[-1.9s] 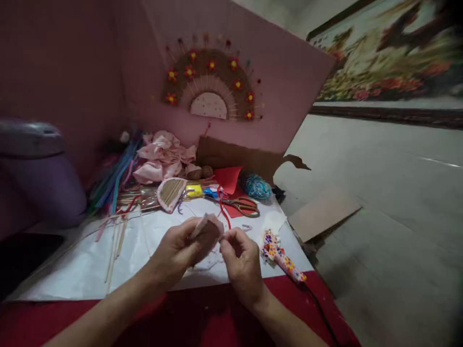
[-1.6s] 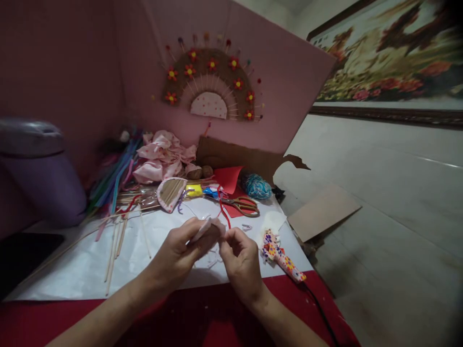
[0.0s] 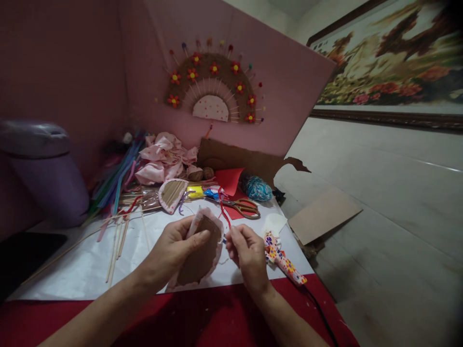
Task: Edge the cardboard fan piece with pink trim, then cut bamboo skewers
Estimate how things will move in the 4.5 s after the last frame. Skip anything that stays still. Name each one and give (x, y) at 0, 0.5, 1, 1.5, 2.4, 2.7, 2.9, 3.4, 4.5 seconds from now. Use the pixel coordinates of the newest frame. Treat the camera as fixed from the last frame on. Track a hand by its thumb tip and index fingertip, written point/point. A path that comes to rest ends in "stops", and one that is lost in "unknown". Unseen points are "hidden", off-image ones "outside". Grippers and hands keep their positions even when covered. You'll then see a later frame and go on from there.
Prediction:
cardboard semicircle with pink trim: (198, 254) (198, 259) (197, 261) (206, 247) (207, 248) (198, 263) (198, 264) (206, 250) (205, 248)
left hand: (214, 233)/(214, 231) (215, 237)/(217, 235) (217, 236)/(219, 236) (223, 239)/(219, 251) (222, 243)/(220, 250) (217, 239)/(217, 240) (215, 236)/(216, 237) (221, 237)/(218, 248) (221, 236)/(215, 249)
right hand: (232, 229)/(228, 243) (223, 236)/(222, 263) (220, 243)/(220, 263) (222, 237)/(224, 246) (222, 253)/(216, 256) (234, 236)/(231, 247) (223, 242)/(227, 252) (224, 245)/(224, 251) (222, 244)/(223, 250)

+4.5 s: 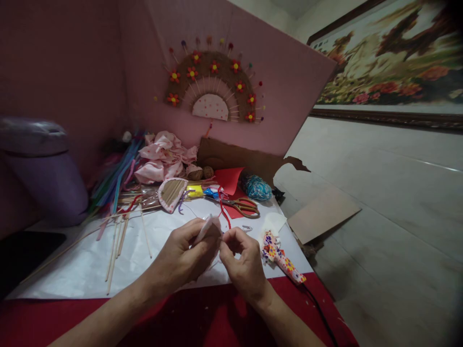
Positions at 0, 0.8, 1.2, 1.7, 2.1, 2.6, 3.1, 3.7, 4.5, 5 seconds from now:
cardboard semicircle with pink trim: (205, 247) (203, 251) (202, 251) (202, 252) (197, 264) (197, 272) (194, 276) (197, 269) (205, 267) (204, 269)
left hand: (221, 235)/(214, 248) (226, 237)/(221, 243) (220, 235)/(220, 238) (224, 236)/(220, 244) (217, 240)/(221, 239) (218, 246)/(223, 244) (218, 237)/(219, 245) (213, 226)/(213, 239) (213, 230)/(216, 237) (218, 234)/(219, 242)
right hand: (222, 243)/(223, 249) (223, 248)/(224, 251) (221, 245)/(224, 252) (224, 249)/(222, 254) (230, 227)/(226, 240) (222, 235)/(220, 254) (218, 241)/(224, 260) (225, 232)/(223, 258) (222, 234)/(222, 251) (222, 238)/(221, 237)

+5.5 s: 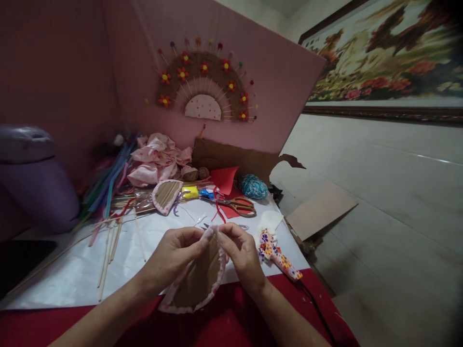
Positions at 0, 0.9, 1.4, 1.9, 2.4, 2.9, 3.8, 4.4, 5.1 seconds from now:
cardboard semicircle with pink trim: (198, 276) (191, 282) (191, 283) (186, 288) (184, 291) (184, 288) (193, 278) (194, 277) (190, 282)
left hand: (215, 240)/(215, 246) (215, 242)/(212, 256) (215, 244)/(213, 258) (212, 244)/(210, 257) (211, 245)/(209, 256) (214, 244)/(213, 256) (212, 239)/(213, 239) stops
right hand: (218, 235)/(215, 236) (222, 231)/(224, 229) (220, 239)/(218, 244) (217, 246)/(209, 242) (211, 251)/(202, 242) (213, 256)/(202, 234) (221, 231)/(218, 244) (217, 239)/(220, 245) (215, 237)/(220, 253)

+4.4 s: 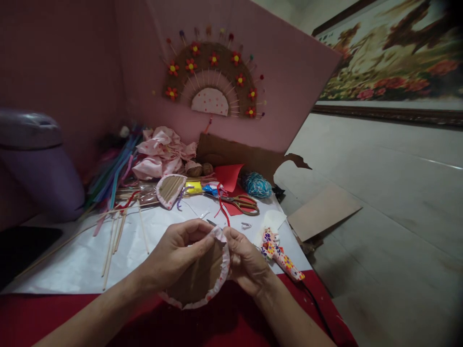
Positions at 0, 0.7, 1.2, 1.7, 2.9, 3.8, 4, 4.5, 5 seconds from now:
cardboard semicircle with pink trim: (198, 272) (194, 277) (192, 278) (196, 275) (194, 275) (195, 277) (197, 280) (200, 285) (200, 279)
left hand: (216, 240)/(222, 237) (217, 237)/(218, 239) (216, 238)/(215, 239) (215, 231)/(214, 235) (213, 232)/(213, 238) (215, 236)/(215, 241) (218, 238)/(219, 237) (222, 246)/(227, 244) (226, 247)/(225, 259)
right hand: (222, 236)/(224, 241) (220, 233)/(224, 249) (218, 238)/(222, 254) (225, 228)/(224, 249) (217, 238)/(214, 248) (215, 237)/(217, 248) (218, 234)/(221, 246) (219, 230)/(222, 242) (226, 227)/(227, 245)

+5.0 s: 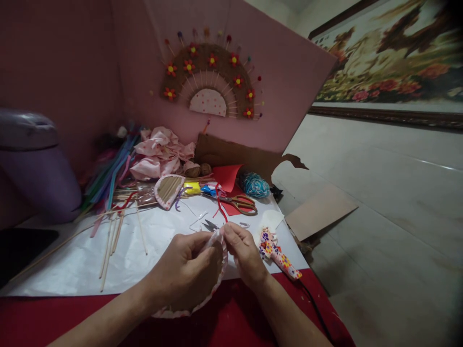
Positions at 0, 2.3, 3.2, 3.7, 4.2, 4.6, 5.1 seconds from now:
cardboard semicircle with pink trim: (198, 279) (195, 284) (192, 269) (192, 260) (191, 255) (239, 245) (259, 211)
floral hot glue gun: (276, 253) (276, 253) (272, 248) (271, 249) (278, 241) (273, 244) (276, 247)
right hand: (225, 227)/(225, 245) (224, 233)/(220, 249) (274, 258)/(274, 247) (273, 256)/(274, 250) (279, 248)/(281, 245) (279, 252)/(274, 241) (281, 252)/(274, 242)

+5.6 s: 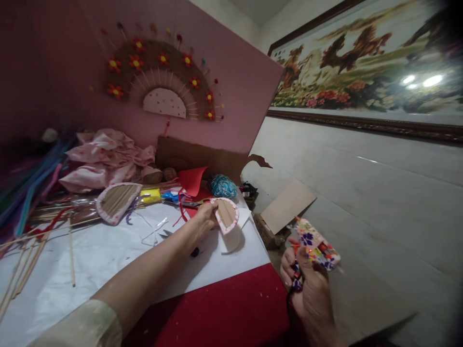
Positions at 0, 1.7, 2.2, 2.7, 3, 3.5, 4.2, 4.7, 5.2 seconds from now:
cardboard semicircle with pink trim: (226, 214) (119, 326) (114, 331) (114, 332) (114, 332) (121, 333) (119, 335) (120, 332) (121, 337)
floral hot glue gun: (311, 249) (169, 265) (173, 266) (175, 264) (175, 264) (180, 264) stops
left hand: (220, 195)/(223, 196) (151, 255)/(162, 272) (151, 259)/(156, 280) (152, 261)/(156, 280) (152, 262)/(156, 280) (155, 263)/(165, 275) (152, 270)/(153, 284) (150, 271)/(157, 281) (152, 274)/(146, 289)
right hand: (298, 248)/(293, 240) (159, 280)/(161, 269) (164, 280)/(170, 283) (164, 278)/(174, 291) (164, 278)/(175, 292) (171, 278)/(175, 289) (176, 278)/(181, 303) (180, 274)/(182, 290) (179, 276)/(180, 288)

